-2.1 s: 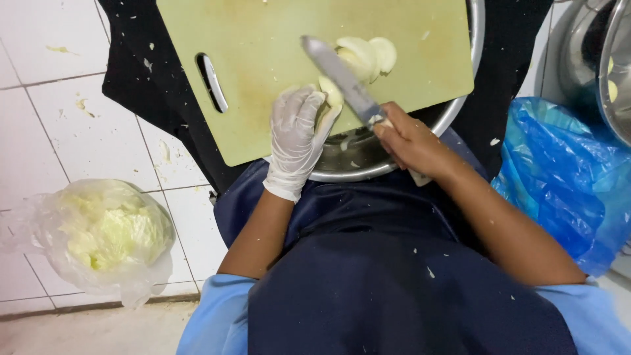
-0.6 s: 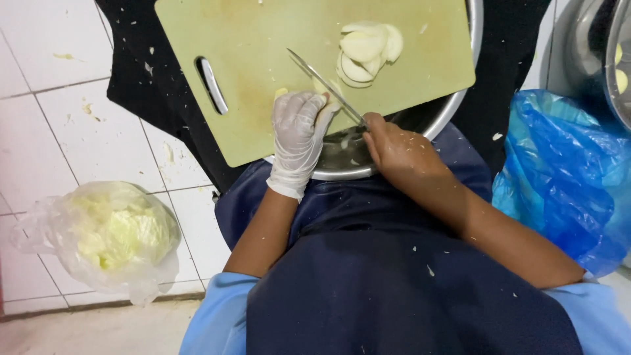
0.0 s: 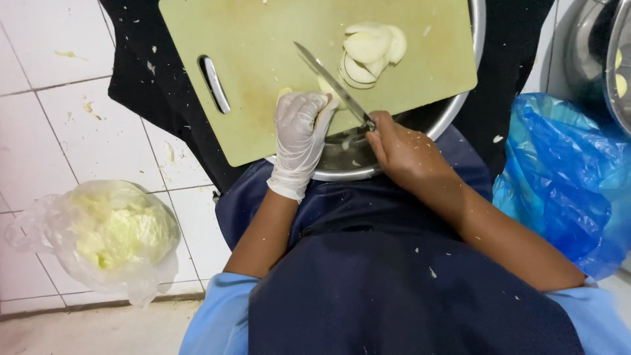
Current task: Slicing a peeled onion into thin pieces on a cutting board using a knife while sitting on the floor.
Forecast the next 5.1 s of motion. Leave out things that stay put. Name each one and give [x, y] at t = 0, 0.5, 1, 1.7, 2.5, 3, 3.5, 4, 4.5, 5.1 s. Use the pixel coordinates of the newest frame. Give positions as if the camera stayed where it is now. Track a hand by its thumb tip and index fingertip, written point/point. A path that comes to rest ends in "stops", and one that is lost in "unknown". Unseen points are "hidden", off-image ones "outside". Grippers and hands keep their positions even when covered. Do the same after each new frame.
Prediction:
kitchen knife with pale handle: [357, 110] [348, 112] [367, 110] [364, 121] [433, 46] [427, 111] [410, 39] [410, 39] [410, 39] [414, 48]
light green cutting board: [321, 52] [321, 52] [321, 52] [321, 52] [321, 52] [325, 43] [329, 20] [341, 18] [350, 16] [350, 16]
small peeled onion piece: [326, 93] [327, 97] [329, 96] [327, 94] [346, 89] hidden hidden hidden hidden hidden
pile of onion slices: [372, 52] [372, 52] [372, 52] [372, 52] [372, 52] [370, 133] [368, 124] stops
peeled onion: hidden hidden hidden hidden hidden hidden hidden [545, 37] [395, 78] [336, 56]
left hand: [339, 102]/[331, 101] [340, 102]/[332, 104] [344, 107]/[324, 94] [345, 108]/[332, 109] [352, 122]/[343, 86] [333, 136]/[312, 76] [324, 129]/[317, 89] [357, 119]/[364, 76] [377, 102]/[343, 43] [361, 80]/[328, 38]
right hand: [368, 138]/[376, 129] [371, 137]/[371, 126] [382, 138]/[385, 126] [373, 147]/[374, 137] [440, 75]/[442, 51] [443, 111]/[430, 101] [586, 1]/outside [538, 52]/[560, 29] [424, 101]/[432, 22] [429, 79]/[436, 51]

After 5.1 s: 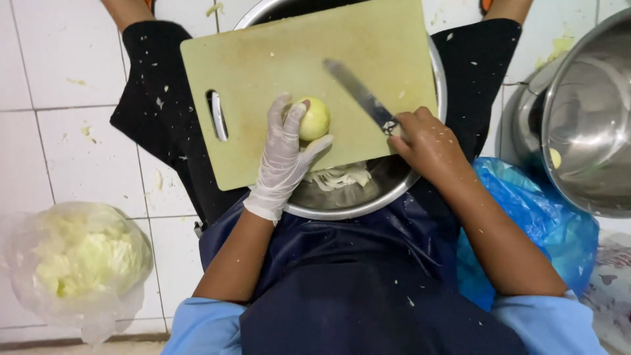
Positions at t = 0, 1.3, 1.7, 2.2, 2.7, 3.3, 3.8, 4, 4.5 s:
kitchen knife with pale handle: [381, 115] [356, 133] [355, 128] [343, 129] [349, 100] [353, 133] [356, 144] [357, 142] [368, 148]
peeled onion: [312, 118] [330, 120] [335, 114] [330, 123] [304, 118] [327, 143] [326, 145] [324, 144] [335, 149]
left hand: [333, 140]/[305, 104] [350, 69]/[344, 39] [345, 74]/[346, 54] [354, 140]/[325, 100] [334, 124]/[306, 92] [349, 165]/[318, 119] [337, 169]/[325, 128] [343, 168]/[314, 126] [356, 155]/[328, 131]
right hand: [394, 142]/[399, 120] [367, 158]/[378, 148] [369, 152]/[377, 146] [358, 148]/[363, 141] [364, 126]/[366, 109] [364, 156]/[363, 139] [369, 167]/[367, 148] [367, 168]/[368, 148] [375, 174]/[379, 153]

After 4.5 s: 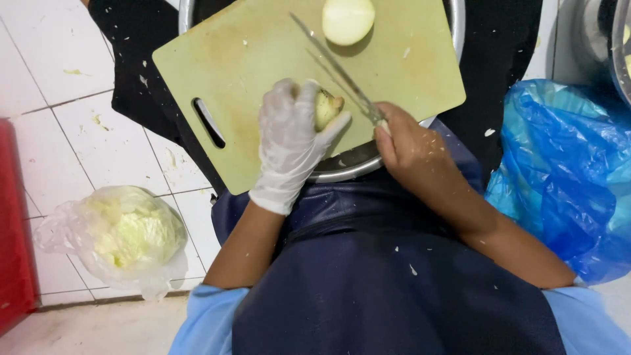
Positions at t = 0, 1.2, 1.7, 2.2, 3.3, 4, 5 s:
kitchen knife with pale handle: [363, 101] [358, 116] [358, 109] [339, 120] [362, 117] [353, 120] [338, 101]
peeled onion: [323, 108] [319, 103] [317, 105] [301, 113] [309, 111] [314, 106] [312, 102]
left hand: [351, 111]/[312, 88] [330, 122]/[309, 97] [327, 123]/[306, 99] [290, 98]/[283, 84] [327, 129]/[297, 91] [330, 132]/[310, 101] [330, 128]/[309, 102]
right hand: [375, 131]/[378, 105] [375, 139]/[379, 125] [370, 129]/[378, 122] [368, 159]/[359, 145] [371, 139]/[374, 121] [370, 149]/[379, 143] [358, 124]/[355, 113]

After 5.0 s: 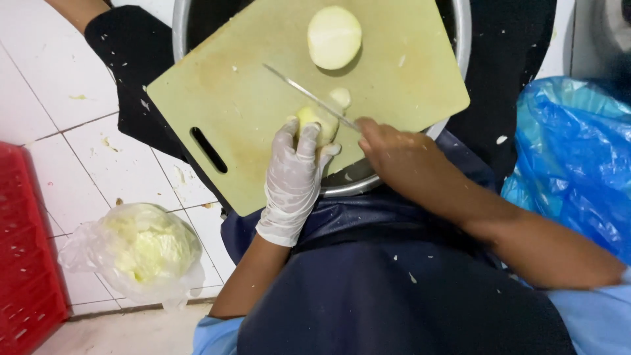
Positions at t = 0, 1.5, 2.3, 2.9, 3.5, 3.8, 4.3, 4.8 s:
kitchen knife with pale handle: [345, 120] [342, 122] [344, 125] [344, 120] [341, 135] [341, 142] [343, 130] [341, 139]
right hand: [367, 144]/[364, 132] [371, 151]/[365, 134] [371, 145]/[370, 136] [366, 143]/[376, 141] [370, 158]/[374, 149] [381, 164]/[377, 154] [366, 151]/[375, 145] [371, 163]/[370, 148]

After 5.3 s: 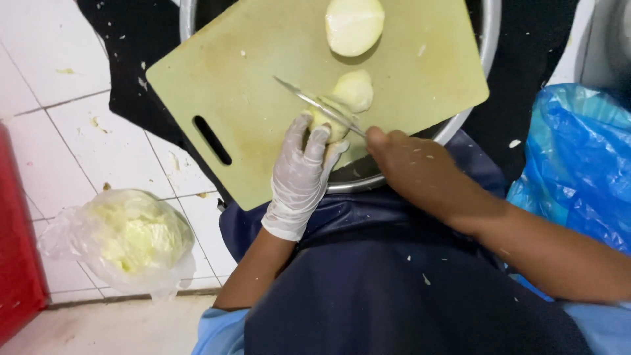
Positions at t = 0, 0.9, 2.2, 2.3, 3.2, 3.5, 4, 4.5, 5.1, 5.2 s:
kitchen knife with pale handle: [350, 125] [353, 123] [360, 135] [357, 135] [368, 122] [349, 141] stops
pile of onion slices: [353, 90] [348, 90] [349, 77] stops
right hand: [374, 153]/[377, 143] [367, 144]/[373, 131] [388, 162]/[388, 148] [391, 159]/[388, 143] [393, 145]/[398, 136] [378, 169]/[377, 153] [377, 162]/[379, 150] [377, 156]/[382, 145] [375, 157]/[384, 151] [379, 164]/[380, 151]

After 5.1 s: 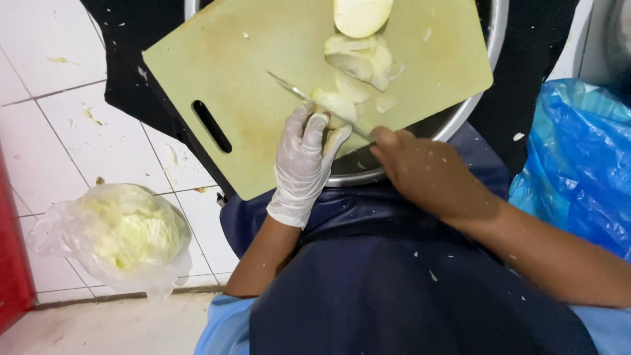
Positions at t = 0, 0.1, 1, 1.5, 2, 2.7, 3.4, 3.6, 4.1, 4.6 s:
kitchen knife with pale handle: [353, 128] [352, 132] [347, 130] [356, 108] [356, 113] [353, 115] [353, 123] [356, 117] [350, 131] [351, 129]
right hand: [378, 151]/[387, 144] [383, 158]/[383, 144] [378, 156]/[379, 142] [372, 137]/[379, 125] [376, 140]/[386, 133] [369, 144]/[381, 137] [382, 142]/[380, 135] [374, 148]/[383, 140] [386, 157]/[385, 145] [375, 151]/[380, 137]

